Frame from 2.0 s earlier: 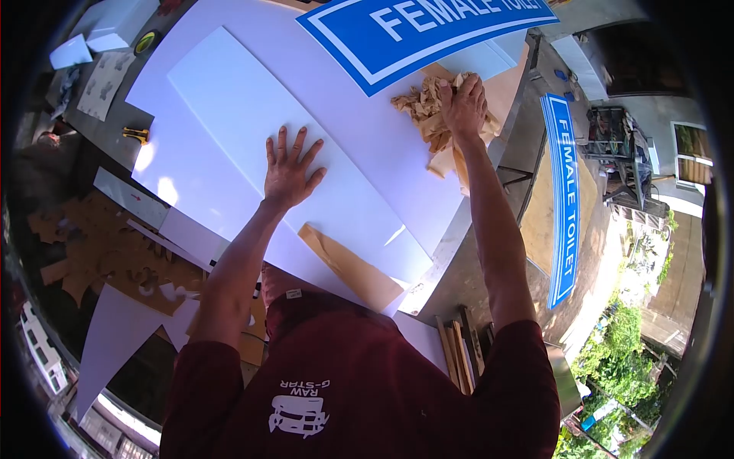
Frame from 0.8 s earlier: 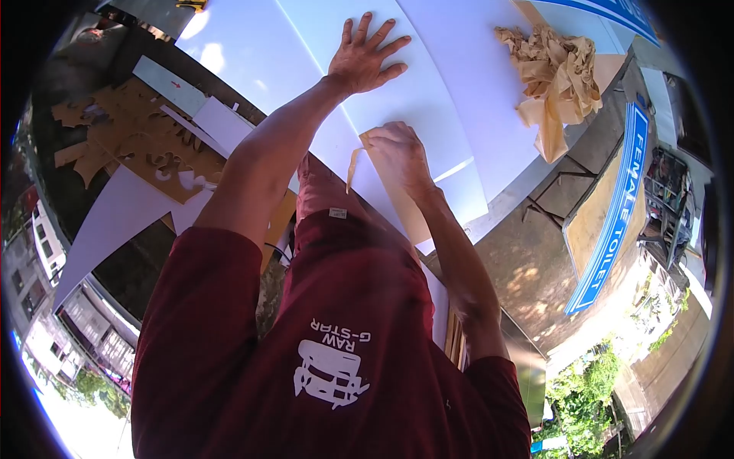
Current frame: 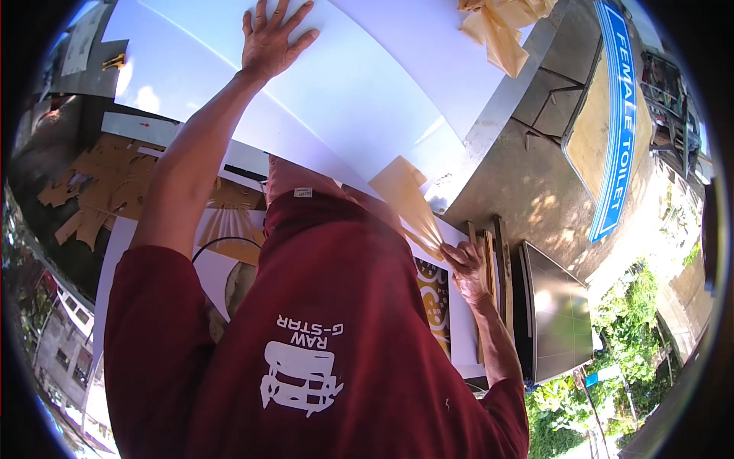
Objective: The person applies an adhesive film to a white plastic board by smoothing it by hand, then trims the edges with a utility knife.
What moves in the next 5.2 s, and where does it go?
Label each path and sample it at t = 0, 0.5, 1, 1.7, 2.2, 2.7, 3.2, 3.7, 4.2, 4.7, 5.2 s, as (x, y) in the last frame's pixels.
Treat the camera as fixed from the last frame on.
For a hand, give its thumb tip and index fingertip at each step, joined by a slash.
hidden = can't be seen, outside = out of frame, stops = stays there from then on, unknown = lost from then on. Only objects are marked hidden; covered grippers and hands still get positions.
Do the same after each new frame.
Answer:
crumpled brown paper wad: (501, 23) (501, 23) (501, 23) (501, 23) outside outside outside outside outside outside outside
brown backing paper strip: (409, 204) (424, 222) (507, 317) (525, 81) outside hidden hidden hidden hidden hidden hidden
left hand: (314, 31)/(308, 1) (317, 36)/(313, 5) (316, 34)/(311, 3) (478, 141)/(470, 80) outside outside outside outside outside outside outside
right hand: (449, 264)/(443, 250) (469, 289)/(464, 275) (516, 322)/(517, 323) (602, 94)/(611, 84) outside outside (539, 22)/(551, 37) outside (534, 22)/(516, 28) outside (501, 33)/(510, 31)

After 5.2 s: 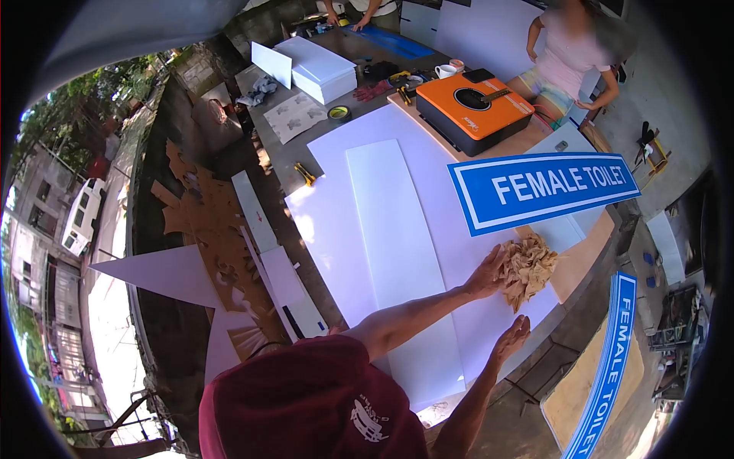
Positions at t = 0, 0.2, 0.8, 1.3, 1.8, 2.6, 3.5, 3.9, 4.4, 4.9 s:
long white plastic board: (404, 262) (404, 262) (404, 262) (404, 247) (394, 244) (400, 269) (385, 238) (381, 228) stops
crumpled brown paper wad: (525, 267) (513, 278) stops
dark tape roll with yellow core: (339, 114) (339, 114) (339, 114) (339, 114) (339, 114) (339, 114) (339, 114) (339, 114) (340, 113) (326, 123)
left hand: (504, 280)/(505, 248) (468, 279)/(472, 258) (349, 227)/(350, 224) (357, 223)/(361, 229) (348, 219)/(351, 225) (356, 219)/(360, 227) (342, 213)/(345, 223) (306, 175)/(306, 178) (333, 125)/(338, 113) (315, 127)/(318, 124)
right hand: (519, 317)/(528, 316) (474, 321)/(482, 317) (435, 266)/(446, 261) (425, 232)/(434, 227) (427, 226)/(435, 220) (418, 215)/(423, 218) (410, 209)/(416, 208) (404, 203)/(411, 197) (343, 194)/(347, 190) (339, 130)/(345, 125)

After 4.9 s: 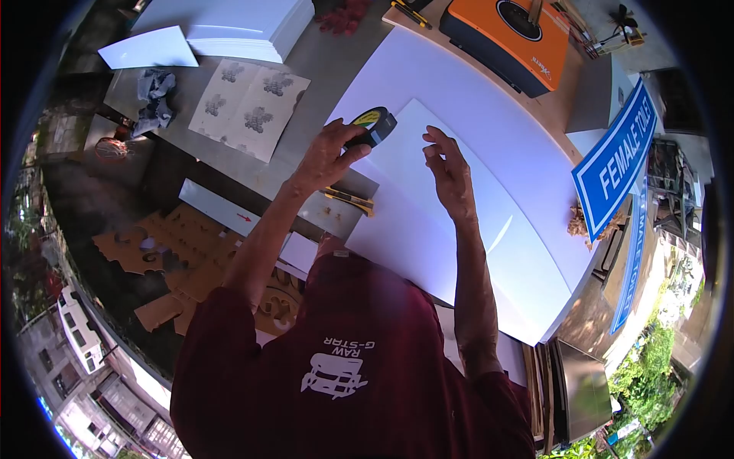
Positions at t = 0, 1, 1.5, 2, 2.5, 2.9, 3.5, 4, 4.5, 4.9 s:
dark tape roll with yellow core: (370, 126) (339, 126) (364, 96) (387, 81) (384, 85) (383, 87) (385, 87) (388, 93) (388, 92) (383, 85)
yellow and black utility knife: (350, 201) (350, 201) (350, 201) (350, 201) (350, 201) (350, 201) (350, 201) (350, 201) (362, 179) (419, 125)
left hand: (370, 150)/(361, 136) (363, 135)/(362, 125) (393, 108)/(388, 102) (410, 93)/(408, 86) (407, 94)/(405, 90) (406, 96)/(405, 91) (407, 97)/(405, 91) (406, 99)/(406, 92) (405, 100)/(403, 92) (404, 91)/(404, 89)
right hand: (429, 149)/(427, 132) (403, 145)/(403, 145) (419, 129)/(416, 131) (426, 115)/(428, 120) (425, 115)/(428, 119) (424, 115)/(426, 119) (418, 111)/(429, 125) (376, 158)/(383, 156) (361, 189)/(368, 186) (412, 129)/(415, 137)

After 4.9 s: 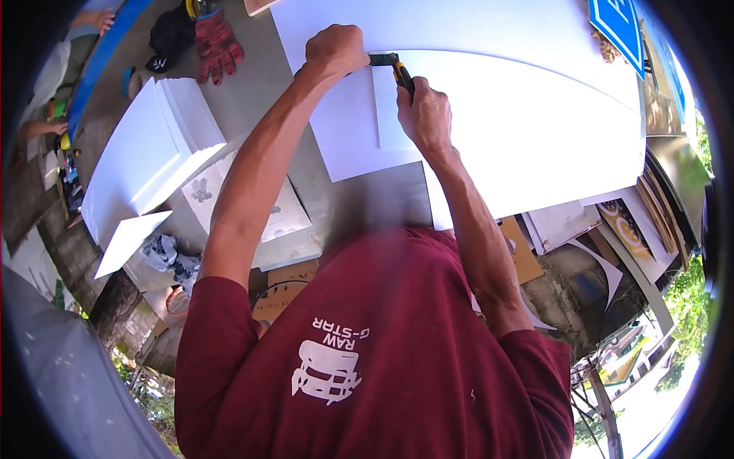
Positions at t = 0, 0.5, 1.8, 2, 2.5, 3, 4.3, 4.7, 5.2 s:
dark tape roll with yellow core: (327, 69) (327, 71) (312, 107) (328, 133) (346, 155) (347, 145) (348, 149) (347, 151) (353, 152)
yellow and black utility knife: (403, 77) (395, 72) (428, 72) (422, 109) (421, 123) (409, 123) (415, 134) (401, 156) (400, 179)
left hand: (353, 59)/(351, 55) (353, 57)/(351, 54) (353, 79)/(341, 81) (369, 112)/(357, 111) (376, 139)/(360, 134) (377, 140)/(367, 127) stops
right hand: (402, 89)/(412, 93) (394, 88)/(407, 92) (398, 68)/(400, 73) (392, 111)/(392, 112) (403, 138)/(409, 140) (401, 139)/(413, 133) (400, 147)/(420, 149) (399, 174)/(412, 174) (403, 195)/(411, 190)

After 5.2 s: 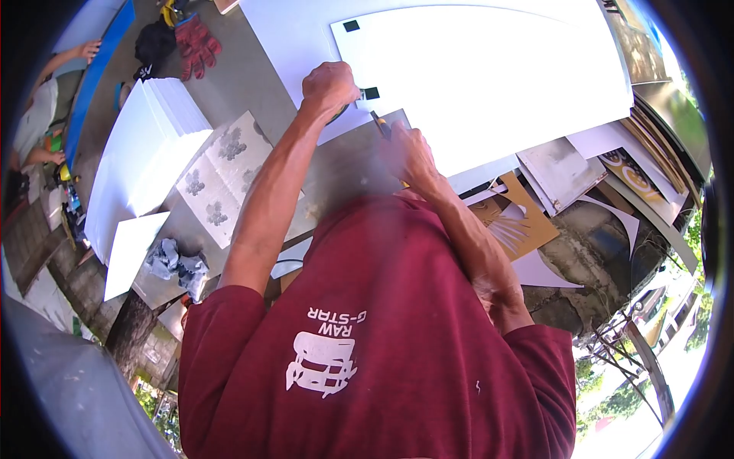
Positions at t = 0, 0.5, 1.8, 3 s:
dark tape roll with yellow core: (333, 111) (285, 144) (460, 54) (441, 13)
yellow and black utility knife: (383, 127) (373, 74) (517, 39) (494, 18)
left hand: (353, 95)/(343, 89) (300, 113)/(297, 113) (479, 36)/(465, 34) (464, 6)/(453, 4)
right hand: (387, 138)/(396, 136) (362, 91)/(386, 90) (496, 31)/(493, 37) (477, 10)/(475, 15)

